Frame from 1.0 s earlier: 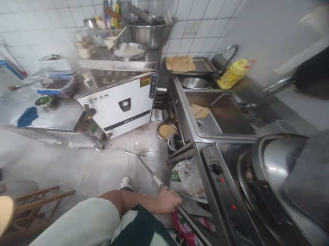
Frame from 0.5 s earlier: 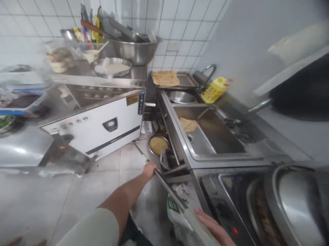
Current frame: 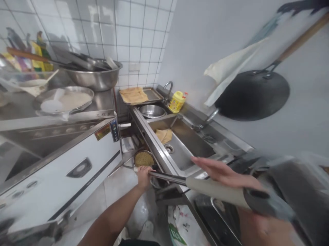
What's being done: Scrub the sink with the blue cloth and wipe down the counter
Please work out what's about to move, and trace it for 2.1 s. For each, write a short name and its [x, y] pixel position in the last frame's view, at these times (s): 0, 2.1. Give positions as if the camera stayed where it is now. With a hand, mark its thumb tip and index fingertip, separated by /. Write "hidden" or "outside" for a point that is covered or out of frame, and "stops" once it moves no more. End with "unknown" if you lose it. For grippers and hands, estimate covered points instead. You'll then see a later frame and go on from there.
long-handled mop: [175, 180] [142, 92]
left hand: [153, 171]/[153, 173] [154, 113]/[154, 114]
right hand: [248, 221]/[203, 173] [198, 133]/[196, 133]

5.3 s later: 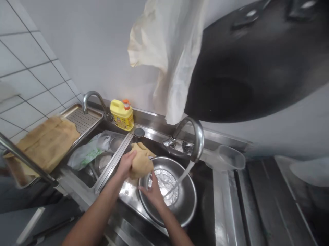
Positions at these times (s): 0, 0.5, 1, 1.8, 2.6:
tan cloth: [140, 161] [183, 197] [178, 206] [170, 187] [191, 196]
left hand: [136, 152]/[139, 155] [180, 181]/[175, 176] [179, 181]/[177, 180] [166, 159]/[168, 156] [190, 184]/[189, 176]
right hand: [142, 186]/[151, 172] [204, 190]/[192, 179] [191, 200]/[187, 180] [203, 179]/[202, 176] [226, 186]/[213, 182]

